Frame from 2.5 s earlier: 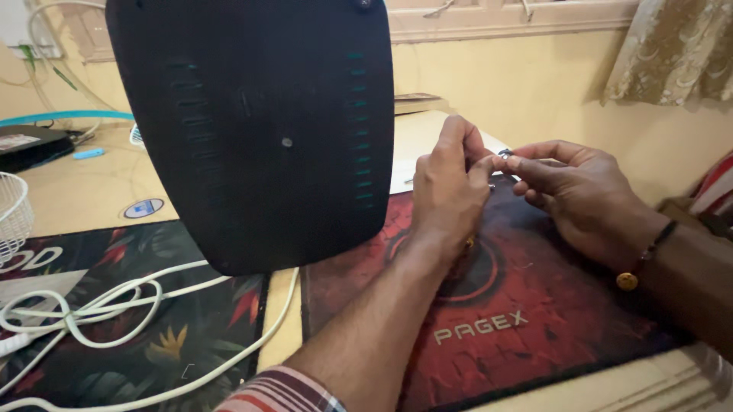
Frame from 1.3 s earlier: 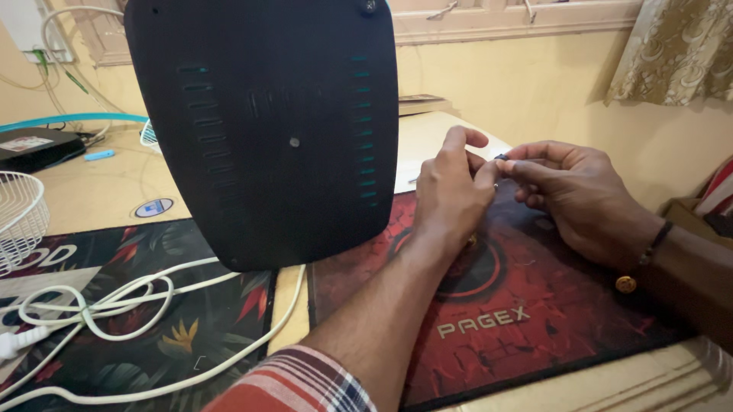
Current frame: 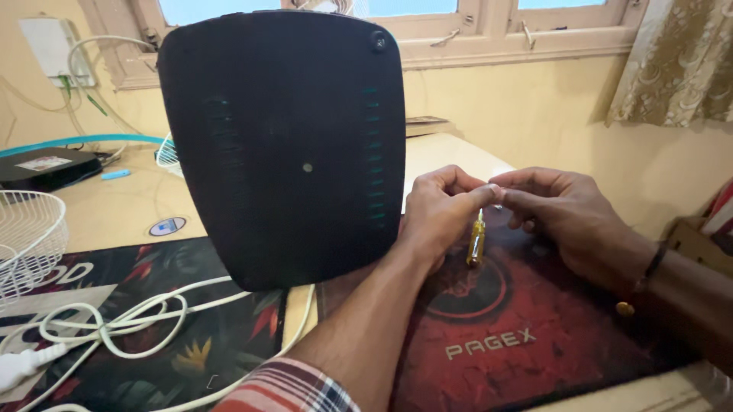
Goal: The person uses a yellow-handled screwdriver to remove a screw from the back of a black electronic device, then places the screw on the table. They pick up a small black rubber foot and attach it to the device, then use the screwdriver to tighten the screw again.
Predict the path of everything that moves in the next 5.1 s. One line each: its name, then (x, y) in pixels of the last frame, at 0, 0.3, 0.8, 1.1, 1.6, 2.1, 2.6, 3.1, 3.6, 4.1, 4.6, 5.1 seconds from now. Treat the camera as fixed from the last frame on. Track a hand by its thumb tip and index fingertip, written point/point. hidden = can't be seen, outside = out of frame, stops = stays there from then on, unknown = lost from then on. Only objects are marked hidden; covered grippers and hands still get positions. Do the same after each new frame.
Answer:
black fan base: (289, 149) (289, 149) (289, 149) (289, 149) (289, 149) (289, 149) (289, 149) (289, 149) (289, 149) (278, 163) (300, 163) (302, 166)
small black rubber foot: (493, 187) (493, 188) (496, 187) (493, 188) (490, 189) (496, 187) (488, 160) (407, 136) (350, 111) (270, 46) (241, 45) (245, 40)
left hand: (498, 192)/(485, 196) (496, 190)/(484, 195) (492, 173)/(496, 192) (482, 178)/(489, 189) (477, 179)/(488, 191) (481, 176)/(488, 195) (427, 194)/(434, 178) (246, 138)/(225, 118) (228, 87)/(142, 15) (257, 87)/(240, 42) (270, 77)/(264, 28) (274, 78)/(257, 38)
right hand: (505, 196)/(494, 191) (503, 196)/(495, 196) (501, 193)/(494, 196) (501, 196)/(496, 194) (501, 202)/(494, 190) (508, 194)/(500, 182) (493, 172)/(491, 162) (411, 147)/(408, 140) (355, 125)/(354, 119) (275, 59)/(275, 51) (250, 58)/(250, 50) (249, 54)/(251, 44)

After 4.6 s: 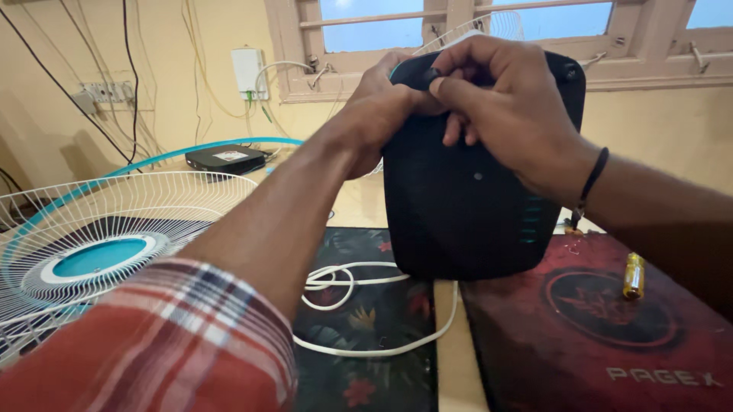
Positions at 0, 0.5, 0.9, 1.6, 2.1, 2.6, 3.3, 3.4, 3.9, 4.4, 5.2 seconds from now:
small black rubber foot: (432, 76) (435, 72) (430, 70) (427, 78) (412, 85) (408, 85) (403, 78) (403, 76) hidden hidden hidden
left hand: (447, 100)/(437, 60) (447, 101)/(428, 67) (444, 95)/(423, 65) (451, 100)/(418, 82) (446, 104)/(420, 85) (444, 105)/(418, 85) (445, 100)/(418, 78) (447, 100)/(418, 78) (431, 109)/(422, 85) (388, 62)/(416, 83) (388, 75)/(391, 61)
right hand: (438, 86)/(436, 80) (437, 83)/(437, 74) (432, 78)/(432, 71) (430, 84)/(433, 78) (421, 89)/(426, 82) (419, 92)/(426, 83) (411, 84)/(424, 80) (408, 80)/(421, 76) (402, 79)/(424, 83) (399, 76)/(432, 91) (546, 112)/(566, 120)

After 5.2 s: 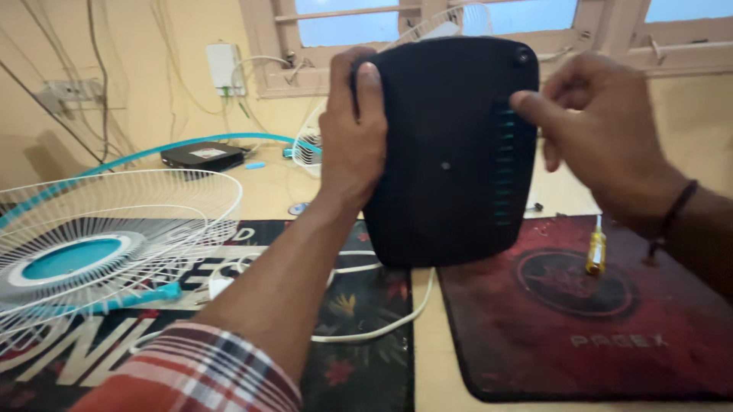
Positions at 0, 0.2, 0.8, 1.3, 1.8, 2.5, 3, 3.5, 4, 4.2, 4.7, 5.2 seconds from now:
black fan base: (444, 152) (446, 152) (440, 160) (439, 155) (443, 158) (447, 155) (449, 156) (429, 171) (432, 177) (431, 180) (433, 179) (432, 174)
yellow-handled screwdriver: (597, 246) (597, 246) (597, 246) (610, 245) (599, 238) (586, 172) (587, 80) (432, 118) (426, 112) (427, 114) (426, 114) (418, 107)
left hand: (366, 65)/(369, 51) (367, 69)/(368, 59) (367, 74)/(353, 67) (364, 68)/(352, 62) (365, 67)/(350, 63) (371, 67)/(359, 65) (374, 71)/(361, 64) (376, 83)/(356, 56) (380, 76)/(370, 57) (382, 78)/(372, 62) (378, 84)/(369, 61) (379, 82)/(360, 59)
right hand: (519, 100)/(538, 108) (596, 129)/(610, 131) (599, 215)/(604, 219) (578, 243)/(618, 233) (583, 253)/(596, 235) (580, 188)/(576, 183) (576, 103)/(586, 62) (430, 132)/(434, 102) (429, 125)/(428, 110) (429, 127)/(428, 112) (430, 127)/(427, 111) (426, 114)/(411, 99)

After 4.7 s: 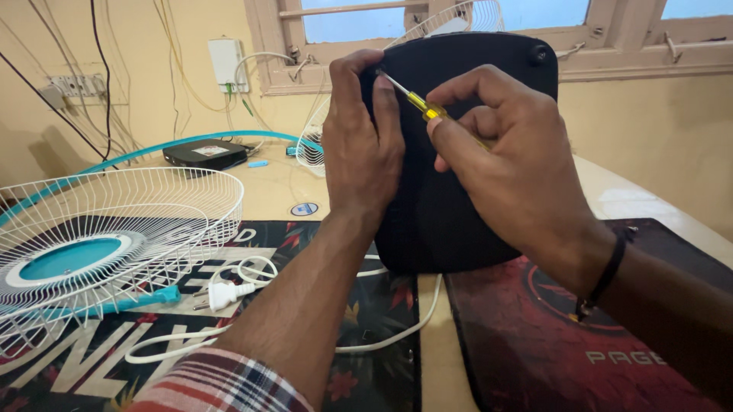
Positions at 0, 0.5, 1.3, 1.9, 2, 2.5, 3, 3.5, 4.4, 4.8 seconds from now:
black fan base: (438, 181) (437, 175) (437, 170) (451, 163) (452, 163) (451, 161) (451, 158) stops
yellow-handled screwdriver: (433, 113) (426, 106) (427, 106) (434, 79) (439, 76) (431, 86) (431, 81) (420, 88) (436, 79) (441, 81)
left hand: (381, 80)/(372, 56) (382, 79)/(363, 54) (386, 81)/(365, 56) (389, 81)/(367, 56) (389, 80)/(367, 56) (386, 82)/(364, 58) (385, 79)/(345, 44) (392, 78)/(369, 58) stops
right hand: (435, 126)/(432, 110) (432, 113)/(416, 97) (434, 115)/(418, 92) (436, 87)/(427, 71) (435, 83)/(426, 67) (427, 87)/(416, 67) (432, 79)/(417, 69) (434, 79)/(414, 84) (457, 74)/(446, 87) (444, 85)/(439, 69)

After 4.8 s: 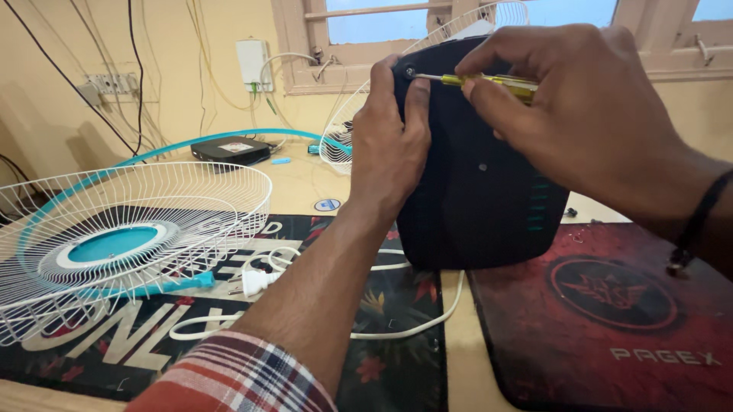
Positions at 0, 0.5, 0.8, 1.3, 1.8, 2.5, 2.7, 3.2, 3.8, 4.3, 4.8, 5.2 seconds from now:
black fan base: (481, 157) (480, 158) (463, 174) (454, 164) (481, 156) (482, 157) (481, 158) (480, 161) (479, 160) (479, 160) (471, 163) (459, 161)
yellow-handled screwdriver: (472, 81) (469, 85) (435, 80) (449, 98) (470, 80) (470, 86) (469, 84) (468, 83) (449, 84) (465, 96) (443, 92) (453, 95)
left hand: (421, 79)/(400, 57) (422, 78)/(401, 57) (425, 80)/(400, 55) (424, 78)/(401, 59) (426, 76)/(401, 66) (430, 71)/(404, 68) (431, 73)/(405, 74) (430, 72)/(404, 71) stops
right hand: (475, 86)/(470, 70) (465, 85)/(465, 75) (452, 80)/(453, 81) (462, 93)/(445, 107) (482, 86)/(483, 81) (465, 92)/(470, 67) (468, 86)/(475, 69) (455, 86)/(467, 79) (461, 79)/(463, 85) (464, 97)/(464, 89) (457, 91)/(441, 76) (467, 86)/(467, 89)

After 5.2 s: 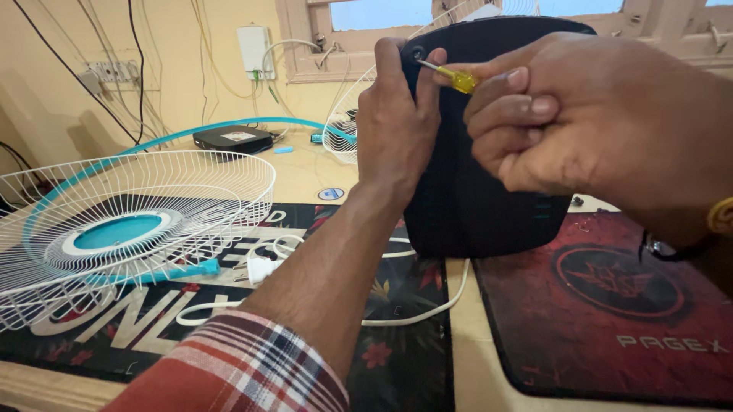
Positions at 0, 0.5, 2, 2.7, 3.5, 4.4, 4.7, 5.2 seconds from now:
black fan base: (465, 149) (488, 144) (488, 143) (486, 145) (484, 143) (491, 141) stops
yellow-handled screwdriver: (460, 80) (489, 72) (484, 66) (455, 62) (482, 83) (484, 70) stops
left hand: (440, 53)/(408, 53) (441, 56)/(410, 2) (437, 57)/(417, 17) (438, 55)/(420, 32) (449, 49)/(430, 36) stops
right hand: (476, 70)/(476, 73) (500, 60)/(511, 89) (485, 66)/(495, 53) (473, 49)/(503, 49) (506, 80)/(507, 106) (487, 82)/(490, 53) (485, 75)/(492, 53) (482, 78)/(487, 56)

